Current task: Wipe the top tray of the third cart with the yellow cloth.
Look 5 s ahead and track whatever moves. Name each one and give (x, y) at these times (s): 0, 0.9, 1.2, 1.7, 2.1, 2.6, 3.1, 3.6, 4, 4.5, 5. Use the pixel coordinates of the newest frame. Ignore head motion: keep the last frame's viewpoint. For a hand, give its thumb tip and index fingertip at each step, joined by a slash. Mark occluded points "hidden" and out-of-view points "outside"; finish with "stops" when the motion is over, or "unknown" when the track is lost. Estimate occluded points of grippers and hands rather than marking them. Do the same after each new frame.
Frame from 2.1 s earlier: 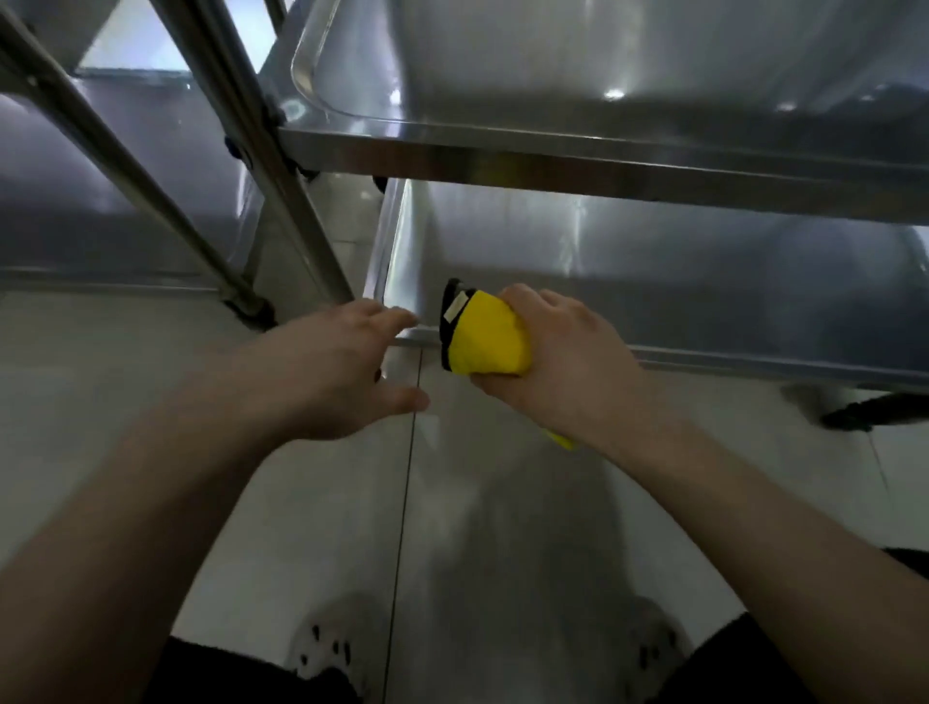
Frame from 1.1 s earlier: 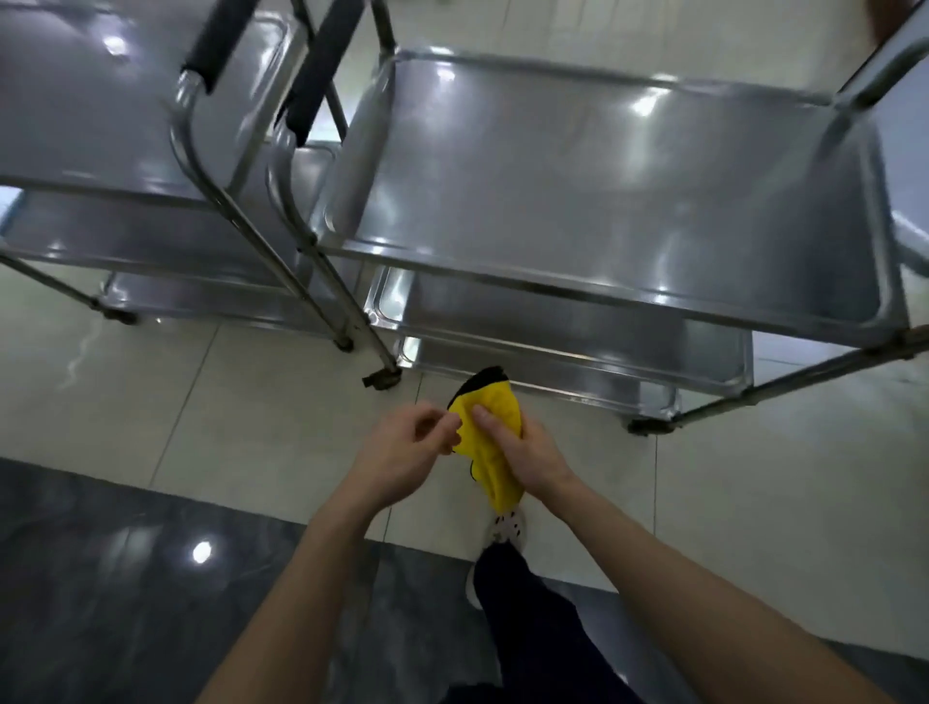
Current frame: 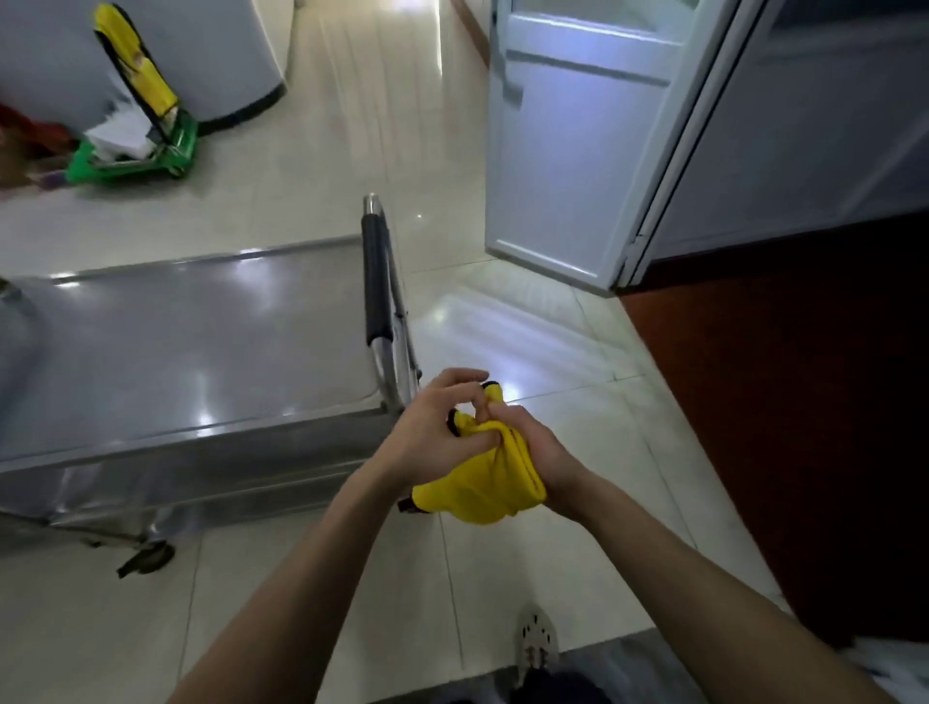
yellow cloth with black trim: (482, 472) (549, 176) (500, 128) (373, 116) (276, 117) (229, 170) (294, 184) (317, 229) (335, 292) (361, 358) (362, 384)
left hand: (494, 437)/(483, 426) (540, 170)/(532, 172) (482, 116)/(475, 118) (349, 123)/(349, 122) (253, 106)/(240, 104) (242, 158)/(228, 167) (286, 187)/(295, 190) (325, 228)/(335, 243) (346, 295)/(356, 303) (367, 362)/(374, 367) (388, 360)/(397, 358)
right hand: (485, 400)/(463, 417) (574, 155)/(552, 160) (509, 107)/(492, 107) (374, 93)/(368, 97) (270, 110)/(281, 115) (214, 165)/(194, 179) (278, 180)/(262, 194) (292, 234)/(290, 244) (323, 292)/(313, 301) (344, 368)/(335, 380) (372, 374)/(366, 393)

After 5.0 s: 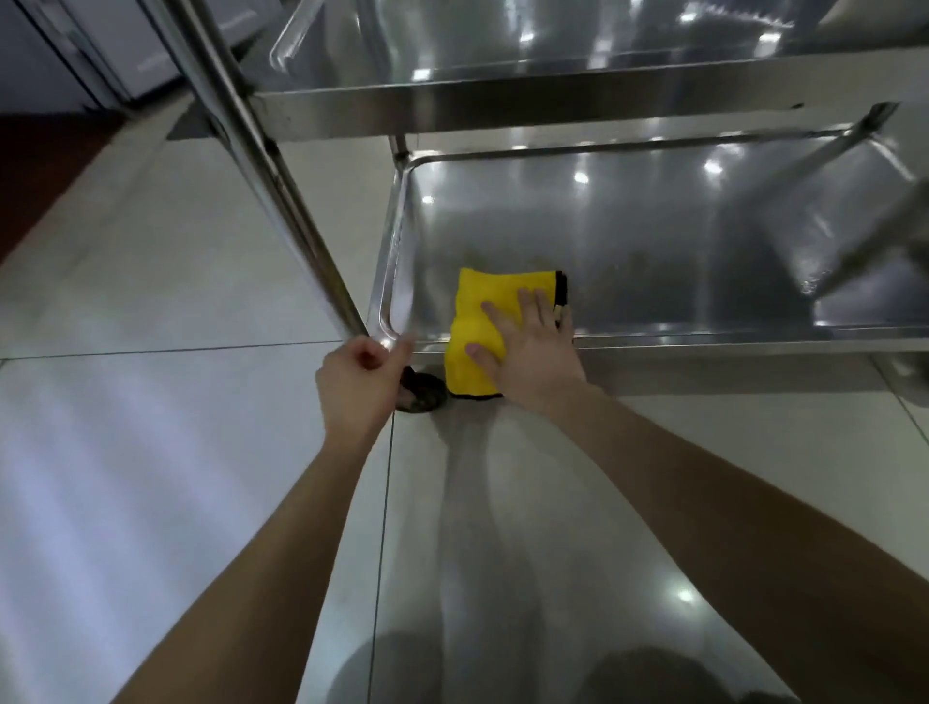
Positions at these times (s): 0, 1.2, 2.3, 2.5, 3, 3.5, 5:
yellow cloth with black trim: (501, 328) (592, 256) (532, 276) (530, 248) (419, 262) (540, 304) (537, 275)
left hand: (409, 333)/(389, 368) (348, 260)/(349, 293) (351, 262)/(351, 292) (350, 266)/(353, 296) (351, 265)/(349, 296) (352, 255)/(352, 292) (545, 345)/(484, 272)
right hand: (472, 347)/(490, 301) (549, 246)/(573, 216) (491, 272)/(503, 237) (486, 245)/(503, 213) (379, 260)/(397, 226) (502, 295)/(510, 259) (508, 287)/(493, 255)

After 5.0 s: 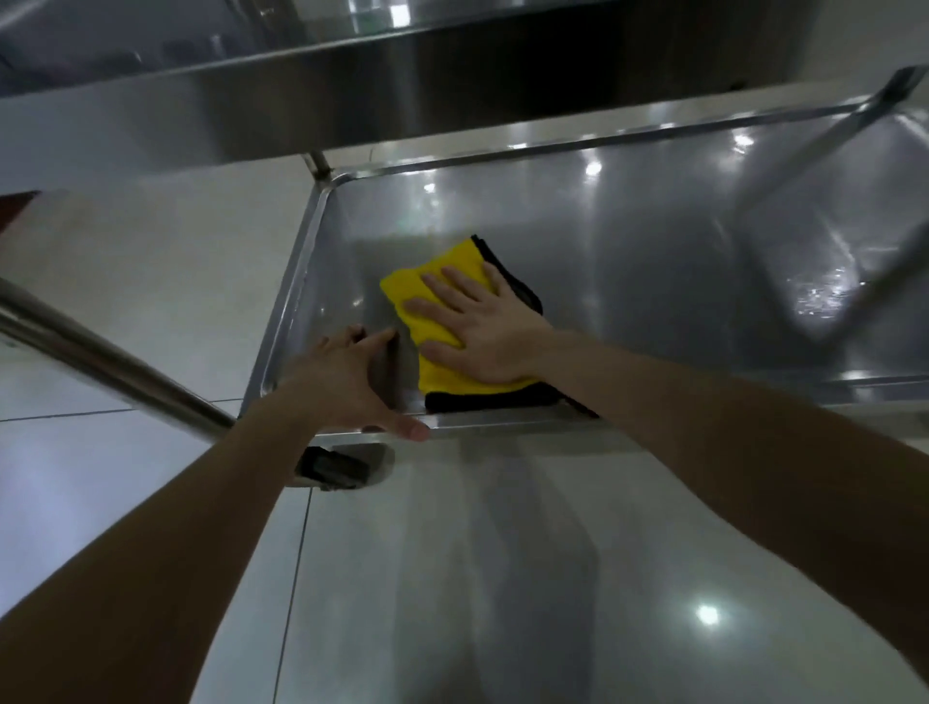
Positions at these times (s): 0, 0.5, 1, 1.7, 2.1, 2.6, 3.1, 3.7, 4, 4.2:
yellow cloth with black trim: (464, 322) (642, 319) (679, 239) (758, 304) (748, 301) (676, 235) (887, 282) (850, 315) (918, 245) (729, 246)
left hand: (443, 439)/(398, 321) (536, 436)/(480, 300) (585, 420)/(531, 304) (591, 417)/(513, 302) (696, 415)/(621, 289) (695, 412)/(619, 291) (716, 410)/(623, 286) (784, 410)/(672, 300) (792, 397)/(685, 294) (790, 392)/(684, 289)
right hand: (423, 342)/(412, 297) (584, 329)/(592, 271) (632, 249)/(629, 203) (719, 315)/(702, 265) (697, 312)/(692, 259) (627, 238)/(630, 201) (827, 260)/(862, 223) (825, 332)/(794, 277) (849, 234)/(889, 203) (691, 255)/(685, 216)

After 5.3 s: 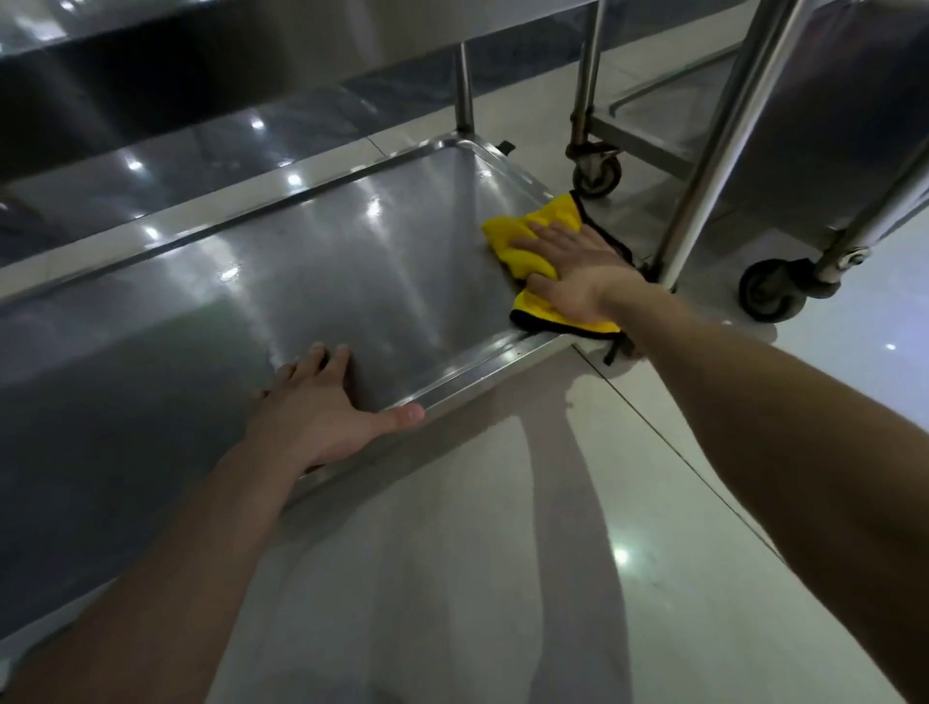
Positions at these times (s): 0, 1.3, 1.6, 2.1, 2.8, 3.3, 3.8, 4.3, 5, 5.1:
yellow cloth with black trim: (555, 269) (437, 336) (279, 416) (272, 422) (71, 520) outside outside outside outside hidden
left hand: (426, 403)/(344, 338) (203, 459)/(166, 430) (200, 459)/(166, 423) (114, 644)/outside outside outside outside outside outside unknown
right hand: (526, 275)/(515, 236) (388, 362)/(387, 308) (225, 471)/(228, 406) (220, 457)/(224, 401) outside/(8, 488) outside outside outside outside unknown

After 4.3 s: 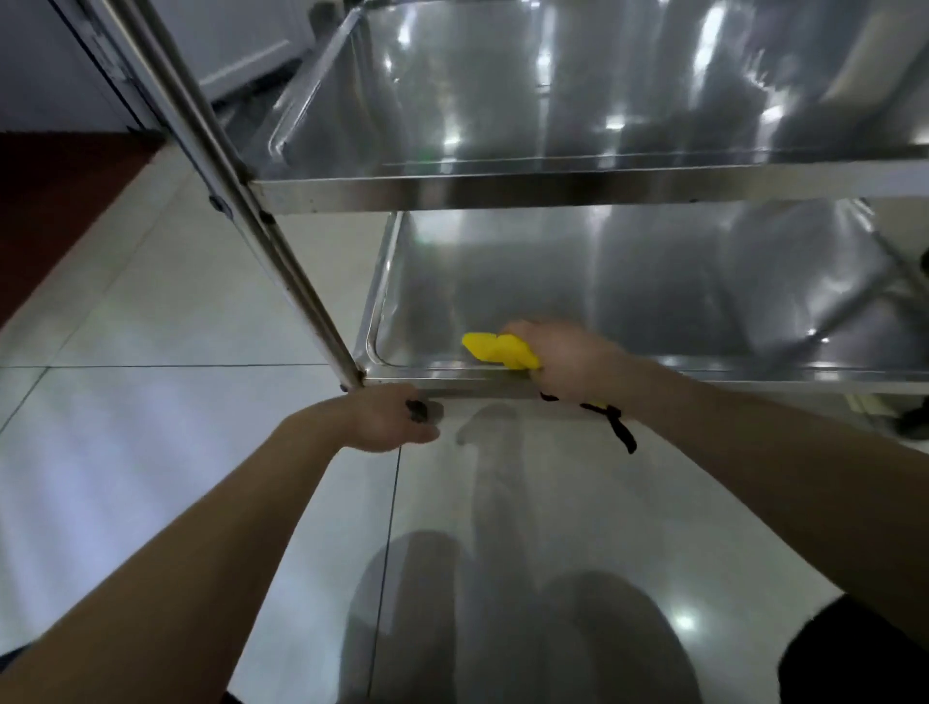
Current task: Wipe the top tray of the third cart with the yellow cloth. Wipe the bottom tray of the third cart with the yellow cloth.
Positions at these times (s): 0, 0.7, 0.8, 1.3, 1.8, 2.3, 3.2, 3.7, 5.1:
yellow cloth with black trim: (515, 357) (706, 422) (792, 429) hidden hidden hidden hidden hidden outside
left hand: (434, 429)/(417, 421) (557, 438)/(571, 416) (621, 460)/(624, 427) unknown
right hand: (530, 376)/(513, 349) (690, 428)/(700, 359) (774, 432)/(775, 364) unknown

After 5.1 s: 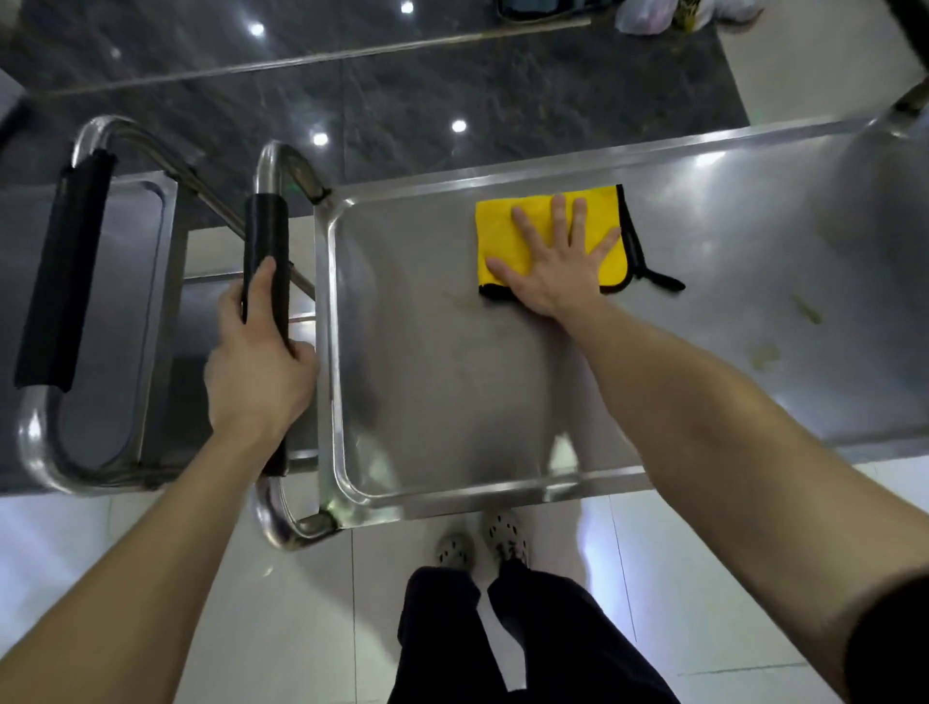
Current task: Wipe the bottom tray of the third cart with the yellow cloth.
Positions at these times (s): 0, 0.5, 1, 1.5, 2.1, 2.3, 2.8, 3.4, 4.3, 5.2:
yellow cloth with black trim: (555, 241) (473, 234) (422, 435) (387, 218) (381, 355) (386, 429) (546, 397) (446, 211) (427, 417) (605, 319)
left hand: (301, 344)/(267, 262) (292, 334)/(258, 255) (295, 332)/(258, 250) (291, 334)/(255, 251) (293, 330)/(257, 248) (287, 330)/(254, 247) (290, 333)/(258, 250) (290, 331)/(255, 254) (280, 325)/(248, 242) (501, 378)/(496, 273)
right hand: (494, 258)/(523, 208) (422, 258)/(445, 210) (366, 470)/(388, 406) (335, 241)/(354, 199) (331, 379)/(339, 334) (335, 458)/(342, 406) (494, 411)/(526, 356) (390, 232)/(414, 188) (389, 459)/(391, 404) (555, 355)/(566, 293)

